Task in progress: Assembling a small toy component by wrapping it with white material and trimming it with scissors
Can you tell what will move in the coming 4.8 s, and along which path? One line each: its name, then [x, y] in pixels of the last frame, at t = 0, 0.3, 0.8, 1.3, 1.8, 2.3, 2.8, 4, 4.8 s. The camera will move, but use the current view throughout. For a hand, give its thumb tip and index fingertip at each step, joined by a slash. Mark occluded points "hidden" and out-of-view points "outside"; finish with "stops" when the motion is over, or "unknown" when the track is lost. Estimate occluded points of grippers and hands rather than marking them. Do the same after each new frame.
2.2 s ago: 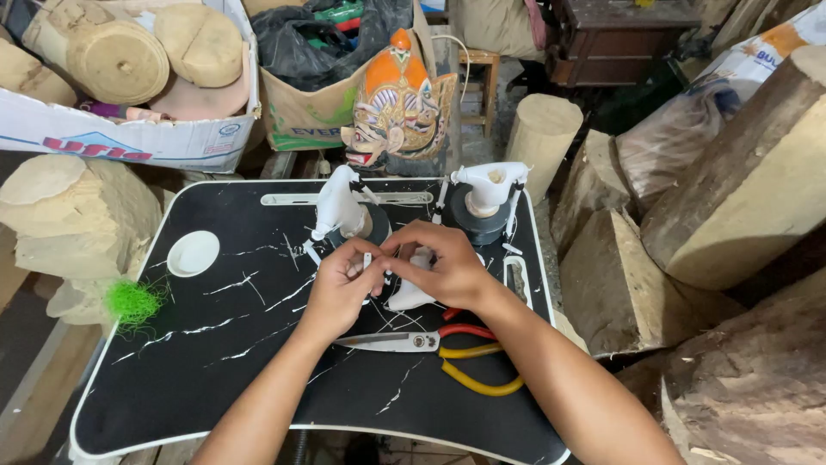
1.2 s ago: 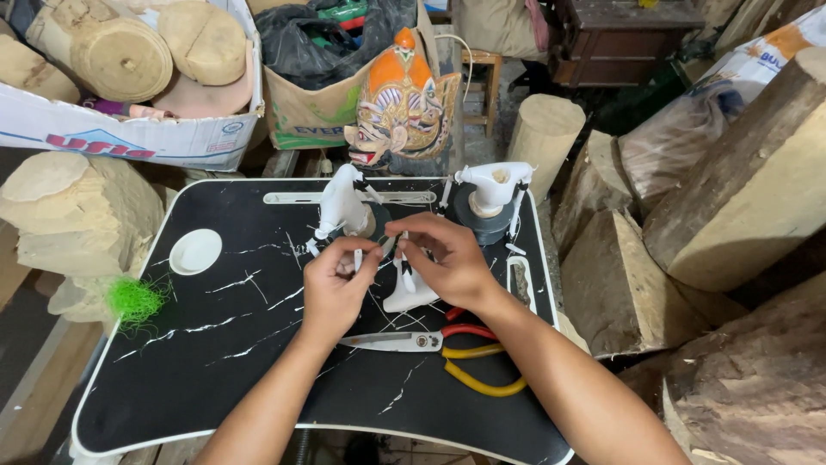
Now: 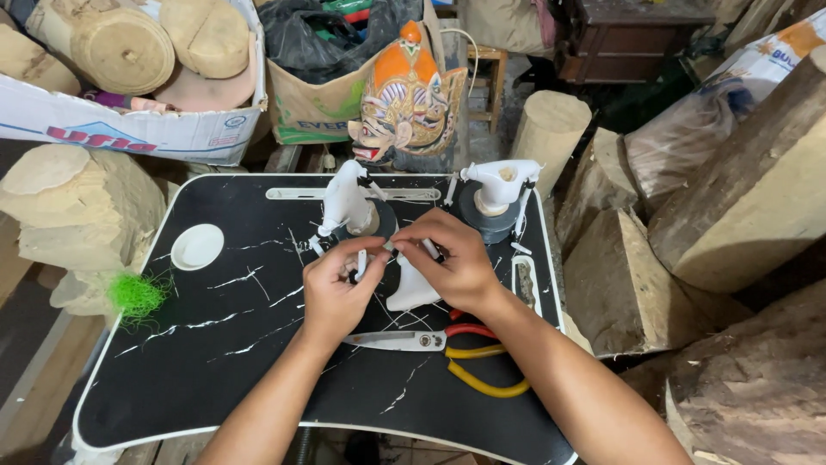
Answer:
small white jointed puppet arm: [363, 262] [362, 257] [362, 258] [367, 255] [380, 250] [384, 252] [386, 252] stops
left hand: [383, 252]/[382, 238] [374, 249]/[385, 247] [377, 249]/[384, 247] [367, 257]/[386, 242] [378, 257]/[389, 229] [383, 259]/[388, 242] [386, 259]/[390, 243] [389, 255]/[359, 234] [397, 257]/[389, 255]

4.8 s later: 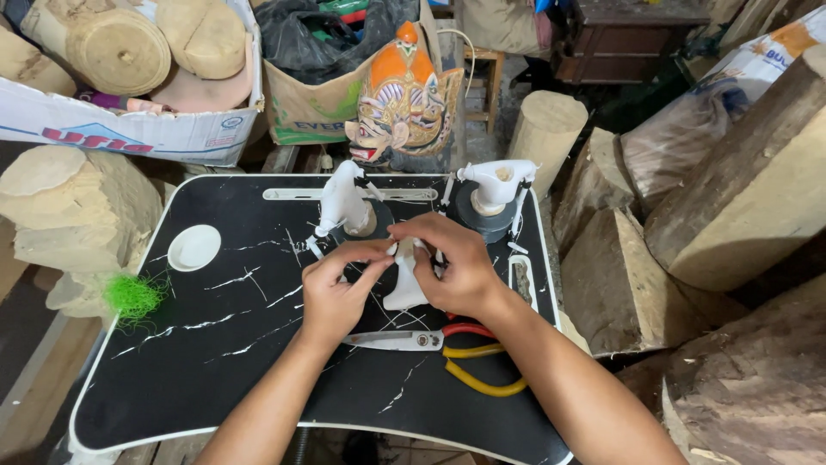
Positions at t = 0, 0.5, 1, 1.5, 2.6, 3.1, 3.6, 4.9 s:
small white jointed puppet arm: [390, 249] [379, 247] [375, 257] [373, 260] [326, 259] [307, 249] [299, 246] [296, 245]
left hand: [396, 257]/[388, 255] [384, 250]/[382, 238] [387, 252]/[388, 241] [391, 259]/[392, 242] [354, 243]/[352, 233] [328, 238]/[323, 230] [318, 231]/[316, 220] [313, 230]/[310, 222]
right hand: [415, 243]/[388, 227] [400, 252]/[394, 227] [391, 258]/[392, 240] [393, 256]/[397, 239] [402, 248]/[390, 239] [376, 293]/[382, 247] [383, 288]/[384, 247] [395, 284]/[394, 225]

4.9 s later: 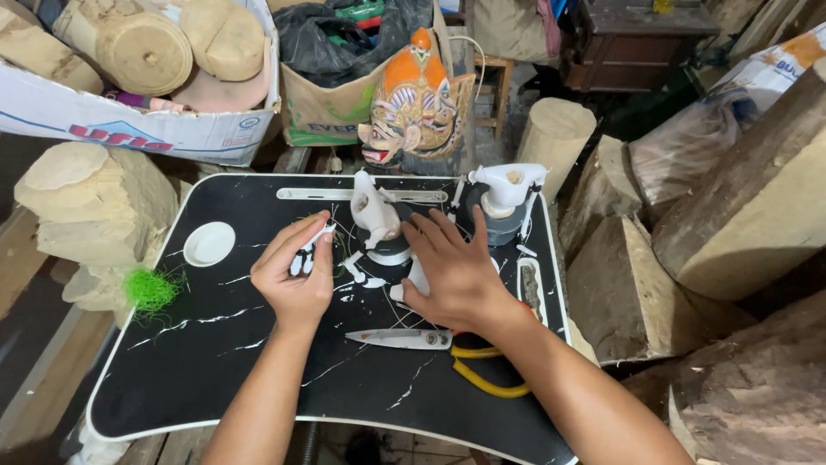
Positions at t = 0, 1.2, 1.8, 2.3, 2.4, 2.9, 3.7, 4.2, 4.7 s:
small white jointed puppet arm: [314, 243] [320, 238] [327, 239] [328, 242] stops
left hand: [330, 229]/[328, 221] [340, 227]/[340, 215] [342, 231]/[342, 214] [341, 239]/[342, 222] [339, 239]/[342, 222] [342, 243]/[344, 225] stops
right hand: [407, 283]/[407, 225] [383, 324]/[377, 301] [387, 325]/[383, 312] [379, 332]/[387, 294] [380, 324]/[390, 291] [377, 300]/[385, 280] [385, 294]/[388, 292] [397, 295]/[389, 284] [428, 265]/[422, 256]

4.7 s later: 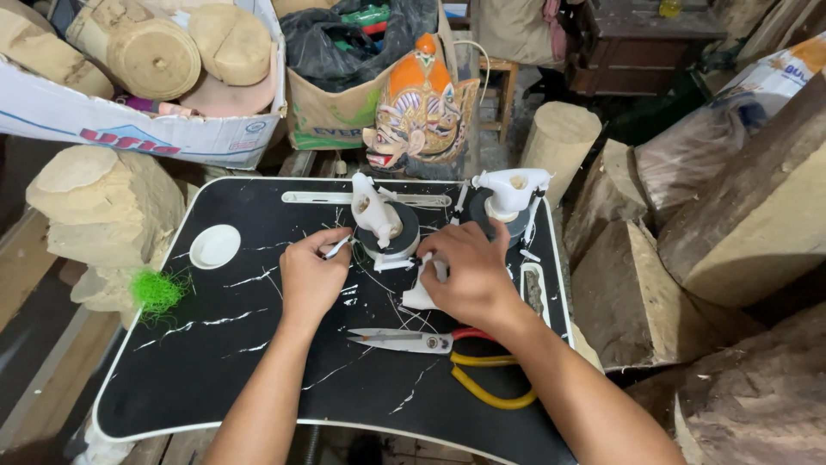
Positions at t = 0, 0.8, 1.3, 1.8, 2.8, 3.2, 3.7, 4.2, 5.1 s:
small white jointed puppet arm: [336, 247] [332, 244] [330, 244] [318, 233] [324, 236] [338, 234] [339, 244] [343, 243] [336, 234]
left hand: [345, 248]/[349, 230] [342, 245]/[343, 227] [340, 243]/[343, 227] [326, 228]/[330, 210] [340, 234]/[340, 214] [353, 231]/[346, 213] [348, 226]/[340, 209] [349, 229]/[342, 214] [351, 231]/[347, 214]
right hand: [431, 269]/[425, 259] [388, 294]/[396, 294] [372, 327]/[384, 293] [384, 306]/[398, 300] [381, 292]/[394, 289] [390, 285]/[395, 277] [392, 285]/[396, 281] [398, 278]/[402, 267] [403, 271]/[405, 271]

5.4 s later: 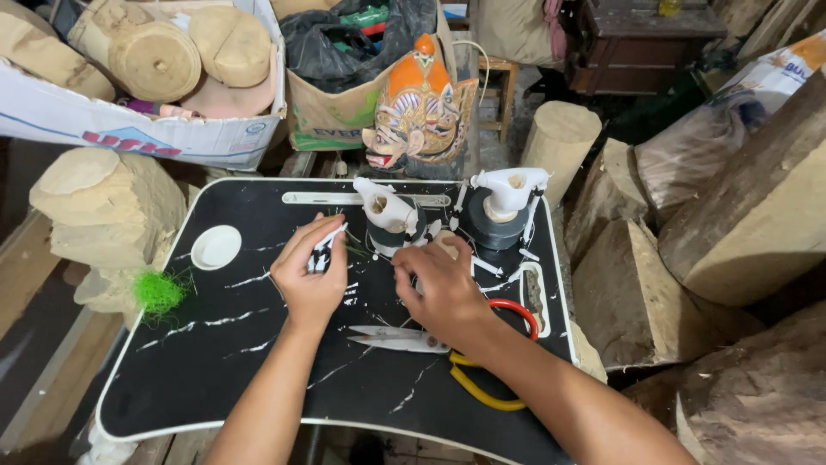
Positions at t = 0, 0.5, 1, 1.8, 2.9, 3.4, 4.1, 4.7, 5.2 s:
small white jointed puppet arm: [327, 240] [333, 253] [345, 260] [347, 256] [351, 254] [348, 253] stops
left hand: [347, 230]/[345, 221] [351, 234]/[355, 230] [366, 243]/[370, 240] [365, 244]/[373, 240] stops
right hand: [398, 270]/[393, 267] [400, 263]/[389, 254] [394, 259]/[381, 253] [395, 267]/[391, 255] [395, 265]/[388, 254] [394, 266]/[386, 254] [398, 262]/[389, 252] [399, 266]/[389, 257] [395, 271]/[385, 261]

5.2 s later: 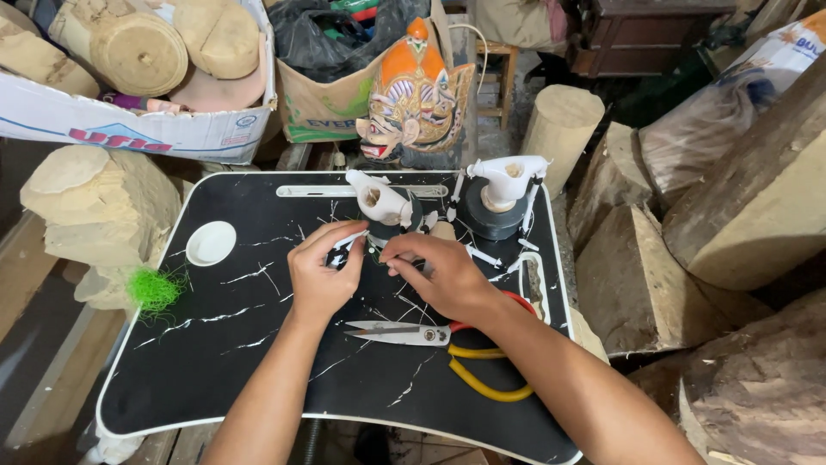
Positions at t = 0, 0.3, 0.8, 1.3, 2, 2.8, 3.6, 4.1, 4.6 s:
small white jointed puppet arm: [346, 242] [346, 241] [345, 241] [324, 232] [344, 237] [344, 236] [311, 222] [282, 221] [324, 241]
thin pale string: hidden hidden [383, 262] [392, 239] [388, 261] [397, 255] [399, 233] [410, 235] [408, 234]
left hand: [360, 235]/[367, 227] [361, 236]/[368, 227] [359, 235]/[366, 227] [337, 227]/[338, 212] [358, 228]/[353, 211] [359, 235]/[358, 219] [322, 214]/[323, 205] [293, 211]/[287, 199] [343, 231]/[343, 227]
right hand: [390, 265]/[380, 255] [392, 260]/[373, 256] [386, 267]/[383, 261] [408, 238]/[406, 233] [401, 264]/[401, 261] [411, 253]/[413, 248] [427, 225]/[422, 218] [437, 220]/[432, 215] [434, 222]/[423, 220]

